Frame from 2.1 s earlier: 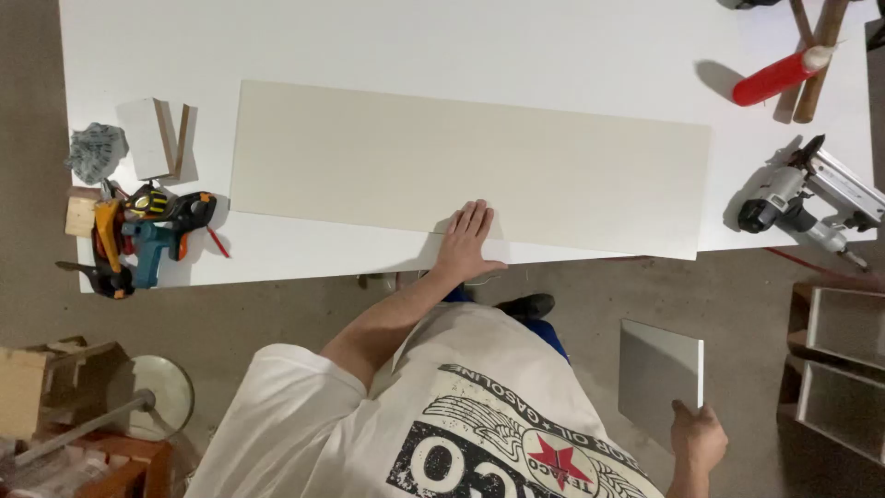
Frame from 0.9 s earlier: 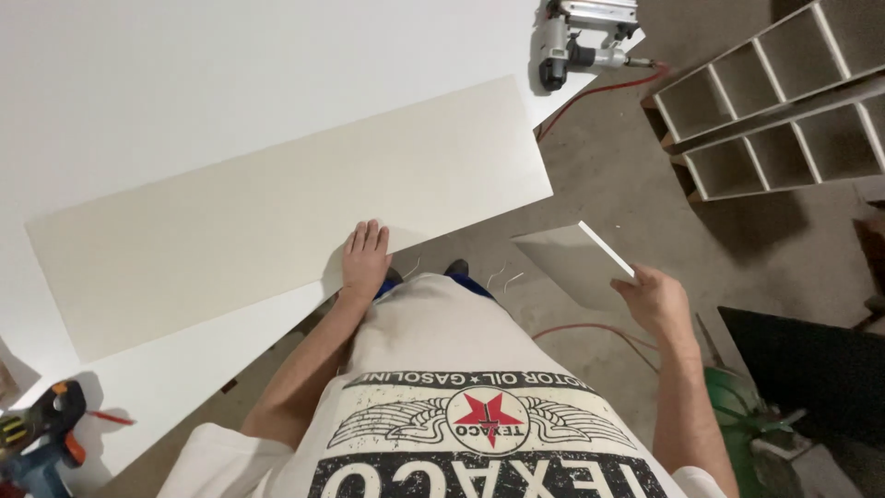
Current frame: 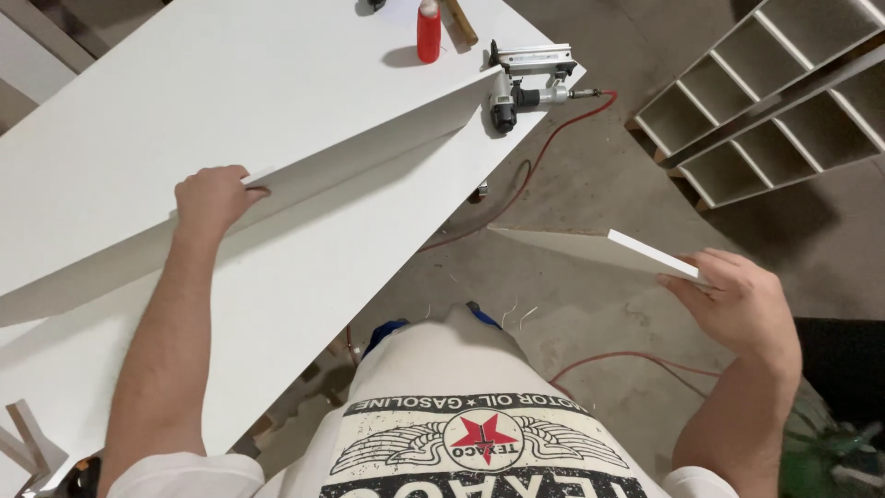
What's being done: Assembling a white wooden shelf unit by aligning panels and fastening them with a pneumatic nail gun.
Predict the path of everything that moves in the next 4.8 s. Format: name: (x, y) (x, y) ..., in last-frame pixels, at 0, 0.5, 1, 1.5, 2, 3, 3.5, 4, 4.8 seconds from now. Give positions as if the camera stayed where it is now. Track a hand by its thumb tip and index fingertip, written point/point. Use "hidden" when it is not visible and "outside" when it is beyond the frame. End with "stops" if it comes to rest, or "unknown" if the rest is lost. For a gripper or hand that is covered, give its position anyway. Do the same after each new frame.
long white panel: (256, 214) (273, 216) (296, 273) (319, 292) (362, 240) (398, 190) (399, 193) (400, 189) (397, 171)
short white panel with brown back: (602, 252) (615, 221) (642, 180) (641, 1) outside (372, 48) (389, 49) (403, 50) (419, 35)
left hand: (265, 191)/(241, 196) (274, 206)/(239, 211) (294, 261)/(262, 272) (316, 293)/(288, 300) (367, 234)/(362, 213) (415, 198)/(421, 167) (387, 67)/(400, 26) (422, 64)/(424, 55) (448, 45)/(436, 51)
right hand: (666, 277)/(681, 277) (682, 246)/(697, 242) (721, 195)/(727, 188) (716, 19)/(733, 10) outside/(439, 7) (398, 60)/(390, 56) (408, 44)/(406, 42) (404, 163)/(426, 165) (415, 144)/(421, 162)

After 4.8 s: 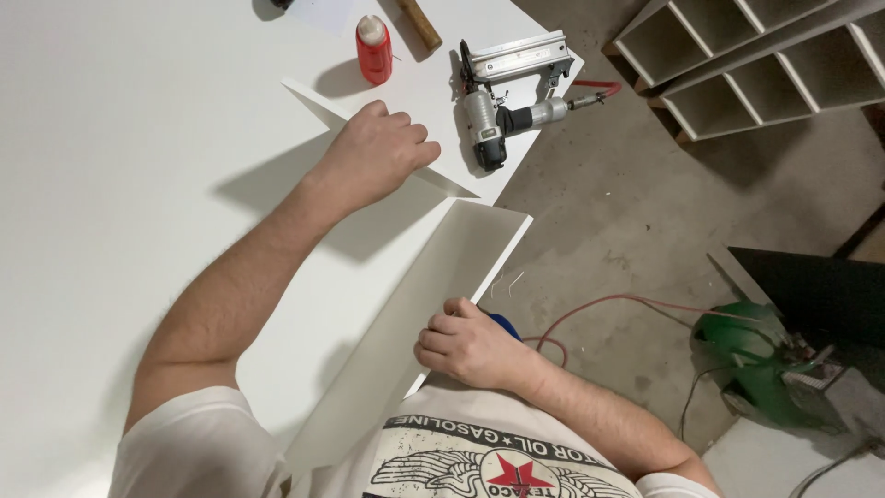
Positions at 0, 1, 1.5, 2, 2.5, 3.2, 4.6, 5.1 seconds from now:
long white panel: (394, 357) (386, 351) (382, 351) (388, 357) (383, 359) (379, 357) (404, 310) (402, 316)
short white panel with brown back: (380, 142) (380, 139) (378, 140) (386, 142) (385, 136) (385, 135) (432, 107) (425, 109)
left hand: (423, 149)/(408, 161) (427, 146)/(409, 160) (429, 157)/(411, 160) (438, 180)/(423, 160) (467, 197)/(465, 183) (476, 199)/(483, 189) (483, 193)/(497, 180) (485, 196)/(488, 187)
right hand: (418, 357)/(426, 355) (404, 347)/(422, 351) (401, 344)/(419, 348) (396, 337)/(414, 343) (388, 332)/(410, 342) (383, 329)/(400, 337) (447, 206)/(447, 193) (448, 206)/(449, 193)

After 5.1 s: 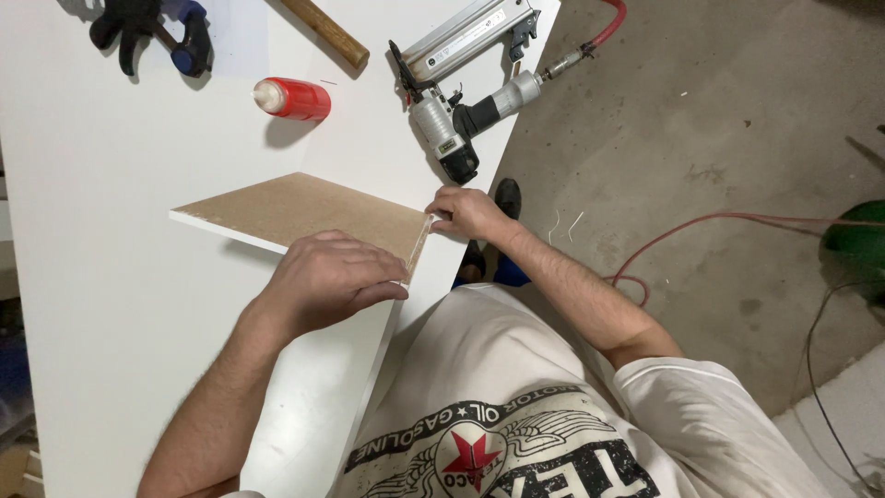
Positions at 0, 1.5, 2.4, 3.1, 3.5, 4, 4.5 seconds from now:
short white panel with brown back: (310, 219) (295, 232) (300, 238) (302, 243) (295, 248) (284, 250) (270, 258)
right hand: (430, 229)/(428, 213) (429, 229)/(428, 214) (431, 230)/(428, 209) (483, 217)/(470, 214) (468, 229)/(471, 234) (474, 235)/(478, 245) (416, 405)/(424, 391)

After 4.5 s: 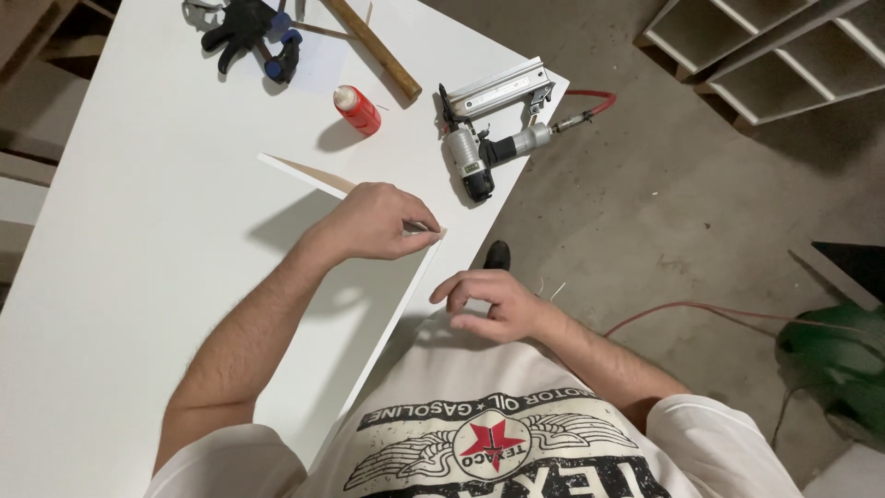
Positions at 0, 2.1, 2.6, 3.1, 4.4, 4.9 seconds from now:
short white panel with brown back: (343, 187) hidden hidden hidden hidden (342, 167)
green patterned rag: hidden outside outside outside hidden (128, 492)
left hand: (434, 237)/(438, 235) outside outside outside outside outside

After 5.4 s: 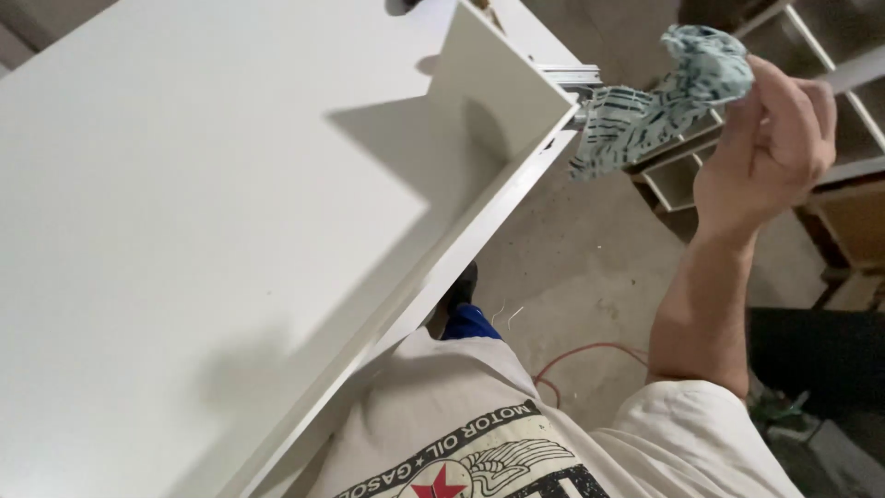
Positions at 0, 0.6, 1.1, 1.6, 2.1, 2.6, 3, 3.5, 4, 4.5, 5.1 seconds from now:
green patterned rag: (664, 100) outside (530, 40) (554, 24) stops
tiny white shim: hidden outside outside (599, 8) (619, 25) (627, 34) (628, 39) (634, 37) (638, 38) (638, 40) (627, 37)
left hand: (44, 281)/(41, 272) outside outside outside (623, 17)/(627, 14) (626, 36)/(628, 28) (633, 38)/(629, 33) (639, 35)/(635, 32) (640, 31)/(632, 40) (633, 39)/(627, 47) (626, 29)/(621, 32)
right hand: (740, 87)/(743, 70) outside (532, 48)/(533, 47) (574, 21)/(578, 3) (614, 37)/(624, 23) (622, 38)/(631, 30) (624, 43)/(633, 36) (628, 43)/(637, 36) (639, 37)/(645, 30) (654, 35)/(655, 36) (632, 38)/(637, 28)

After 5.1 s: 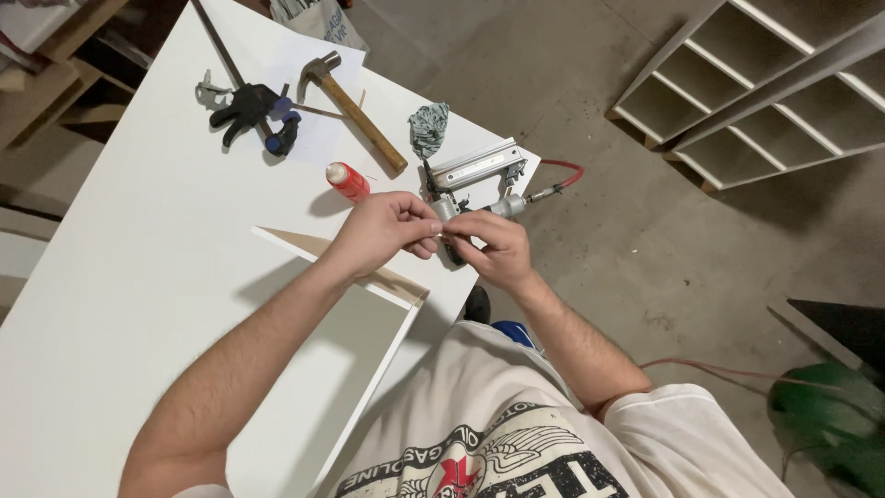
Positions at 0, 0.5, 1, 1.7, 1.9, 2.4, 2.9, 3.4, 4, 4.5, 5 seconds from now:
long white panel: (340, 440) (340, 440) (340, 440) (424, 319) (425, 318) (428, 313) (429, 311) (430, 310) (430, 308) (359, 428) (366, 419)
left hand: (436, 227)/(438, 222) (376, 205)/(370, 195) (417, 346)/(409, 319) (425, 323)/(416, 291) (425, 321)/(417, 292) (424, 321)/(422, 296) (424, 323)/(424, 297) (422, 322)/(423, 297) (423, 322)/(425, 297) (425, 322)/(415, 291) (405, 309)/(412, 300)
right hand: (449, 232)/(446, 226) (413, 202)/(408, 200) (414, 204)/(411, 199) (446, 294)/(445, 290) (445, 295)/(446, 291) (445, 296)/(448, 294) (444, 296)/(447, 293) (444, 295)/(446, 293) (444, 295)/(446, 292) (451, 292)/(448, 297) (432, 311)/(443, 285)

